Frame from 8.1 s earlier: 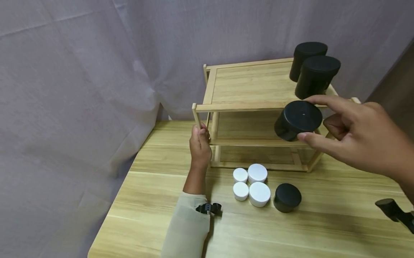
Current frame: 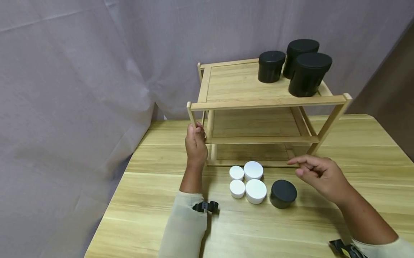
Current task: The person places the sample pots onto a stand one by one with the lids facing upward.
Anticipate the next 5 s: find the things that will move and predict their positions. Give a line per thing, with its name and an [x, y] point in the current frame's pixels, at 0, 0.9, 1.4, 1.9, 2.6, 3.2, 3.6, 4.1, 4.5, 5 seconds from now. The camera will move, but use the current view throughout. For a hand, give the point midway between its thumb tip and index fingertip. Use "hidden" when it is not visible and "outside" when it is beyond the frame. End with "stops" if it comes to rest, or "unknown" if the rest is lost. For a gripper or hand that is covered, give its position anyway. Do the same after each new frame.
small black lidded pot: [283, 194] [283, 194] [283, 194] [283, 194] [284, 194] [285, 186] [288, 181] [291, 175] [291, 173] [290, 168]
right hand: [298, 167] [289, 182] [288, 188] [288, 191] [288, 193] [289, 185] [292, 180] [298, 174] [297, 172] [296, 168]

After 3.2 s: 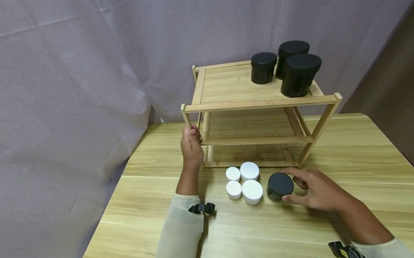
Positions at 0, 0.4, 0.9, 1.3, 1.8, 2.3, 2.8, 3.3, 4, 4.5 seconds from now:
small black lidded pot: [280, 186] [283, 180] [286, 174] [286, 173] [285, 168] [281, 163] [275, 156] [275, 147] [278, 122] [274, 107]
right hand: [284, 185] [288, 179] [293, 174] [292, 172] [291, 167] [288, 163] [282, 157] [281, 146] [286, 120] [282, 105]

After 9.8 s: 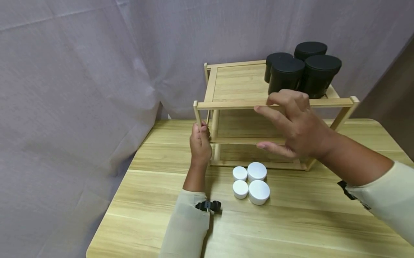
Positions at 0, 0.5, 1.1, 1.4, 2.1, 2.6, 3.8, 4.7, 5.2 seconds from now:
right hand: [265, 126] [268, 139] [275, 150] [275, 154] [272, 154] [274, 159] [265, 170] stops

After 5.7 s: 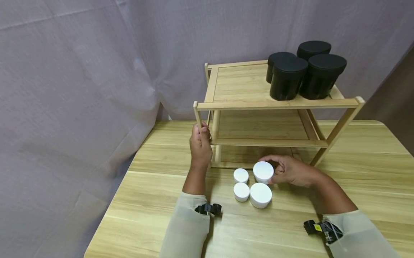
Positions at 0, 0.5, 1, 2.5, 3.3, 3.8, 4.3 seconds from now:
larger white lidded pot: [263, 172] [268, 169] [270, 168] [261, 173] [257, 154] [255, 155] [258, 132]
right hand: [269, 172] [272, 169] [275, 168] [266, 172] [262, 152] [261, 154] [266, 132]

